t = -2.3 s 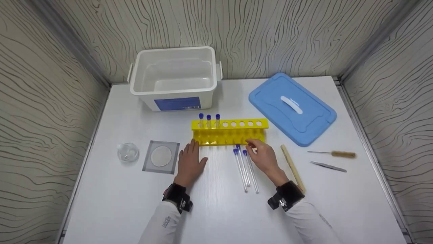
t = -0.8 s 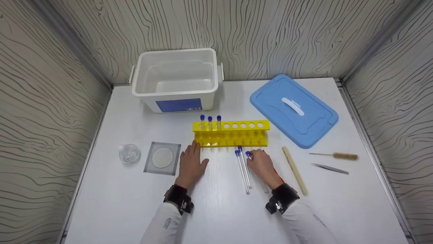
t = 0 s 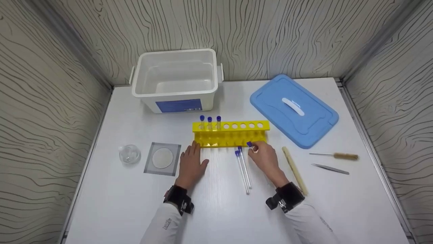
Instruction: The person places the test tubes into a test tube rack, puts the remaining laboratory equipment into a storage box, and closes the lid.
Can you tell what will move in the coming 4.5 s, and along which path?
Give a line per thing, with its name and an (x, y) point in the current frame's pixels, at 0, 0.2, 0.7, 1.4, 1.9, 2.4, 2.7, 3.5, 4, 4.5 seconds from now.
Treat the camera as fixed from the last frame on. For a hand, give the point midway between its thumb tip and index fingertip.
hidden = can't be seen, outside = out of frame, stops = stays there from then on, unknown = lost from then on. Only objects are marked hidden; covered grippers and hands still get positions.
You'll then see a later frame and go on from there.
blue-capped test tube: (258, 157) (256, 150) (254, 137) (246, 127) (238, 120) (233, 118) (229, 121) (227, 127) stops
right hand: (255, 154) (255, 149) (256, 135) (251, 124) (246, 119) (240, 118) (236, 121) (232, 127) (233, 127) (244, 129)

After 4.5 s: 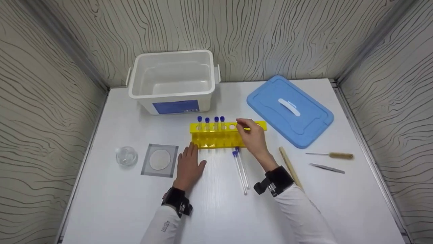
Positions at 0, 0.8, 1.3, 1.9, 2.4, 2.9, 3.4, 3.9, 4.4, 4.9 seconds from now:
blue-capped test tube: (243, 169) (243, 169) (243, 169) (243, 169) (243, 168) (244, 169) (249, 163) (246, 147) (244, 135) (242, 123)
right hand: (241, 129) (248, 148) (248, 155) (243, 158) (242, 157) (243, 157) (245, 156) (246, 145) (247, 133) (248, 123)

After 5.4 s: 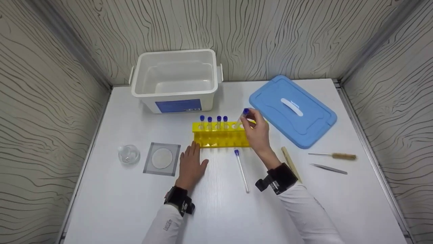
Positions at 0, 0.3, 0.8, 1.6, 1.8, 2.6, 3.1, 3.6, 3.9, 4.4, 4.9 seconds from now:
blue-capped test tube: (241, 119) (239, 121) (235, 125) stops
right hand: (248, 121) (245, 122) (241, 125) (242, 126) (245, 126) (250, 141) (244, 155) (243, 161) stops

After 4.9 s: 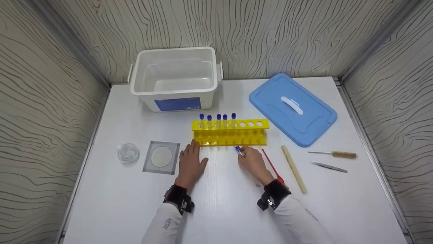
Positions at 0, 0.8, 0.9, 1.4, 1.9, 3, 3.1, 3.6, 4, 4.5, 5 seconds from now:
blue-capped test tube: (248, 167) (248, 146) (249, 143) (249, 128) (248, 118) (244, 123) stops
right hand: (245, 159) (248, 140) (249, 137) (253, 124) (254, 116) (250, 123) (250, 123) (249, 125) (250, 125) (258, 125) (265, 131)

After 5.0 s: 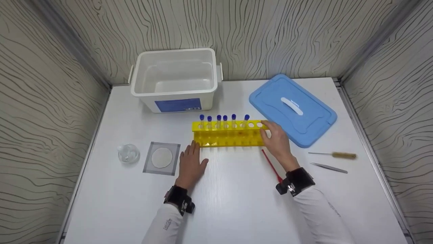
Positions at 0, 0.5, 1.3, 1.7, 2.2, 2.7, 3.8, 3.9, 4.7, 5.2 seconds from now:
blue-capped test tube: (225, 126) (225, 126) (217, 122) (209, 119) (195, 119) (183, 122) (179, 121) (178, 121) (165, 121) (157, 122)
blue-capped test tube: (233, 125) (233, 125) (225, 121) (217, 119) (203, 119) (191, 122) (188, 121) (186, 121) (173, 120) (165, 121)
blue-capped test tube: (244, 125) (244, 125) (236, 121) (227, 119) (213, 120) (201, 123) (198, 122) (196, 121) (183, 121) (175, 122)
yellow test tube rack: (230, 134) (230, 134) (222, 130) (215, 128) (201, 128) (191, 130) (188, 129) (186, 129) (174, 129) (167, 130)
left hand: (208, 157) (207, 157) (201, 161) (210, 159) (218, 153) (221, 144) (231, 139) (229, 139) (215, 136) (208, 135)
right hand: (265, 132) (267, 137) (258, 135) (249, 132) (237, 133) (232, 133) (260, 140) (261, 140) (248, 130) (230, 115)

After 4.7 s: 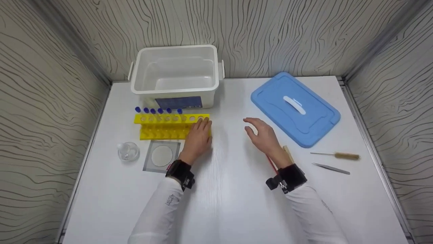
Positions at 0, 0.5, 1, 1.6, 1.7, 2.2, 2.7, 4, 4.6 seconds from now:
blue-capped test tube: (164, 119) (157, 120) (150, 121) (144, 122) (142, 122) (135, 122) (129, 121) (123, 121) (123, 121)
blue-capped test tube: (173, 119) (165, 119) (159, 120) (152, 121) (150, 121) (144, 121) (138, 120) (131, 120) (131, 120)
blue-capped test tube: (183, 119) (175, 120) (167, 121) (161, 121) (160, 121) (153, 121) (148, 120) (140, 120) (140, 120)
yellow test tube rack: (174, 127) (167, 128) (159, 129) (153, 129) (152, 129) (145, 128) (140, 128) (134, 128) (134, 128)
white plastic storage box: (177, 77) (177, 77) (177, 77) (178, 78) (178, 78) (183, 79) (185, 78) (205, 86) (219, 96)
left hand: (216, 134) (209, 134) (203, 134) (196, 133) (195, 133) (188, 131) (182, 130) (175, 122) (177, 110)
right hand: (249, 129) (231, 114) (218, 102) (212, 100) (213, 100) (218, 100) (220, 101) (243, 111) (260, 123)

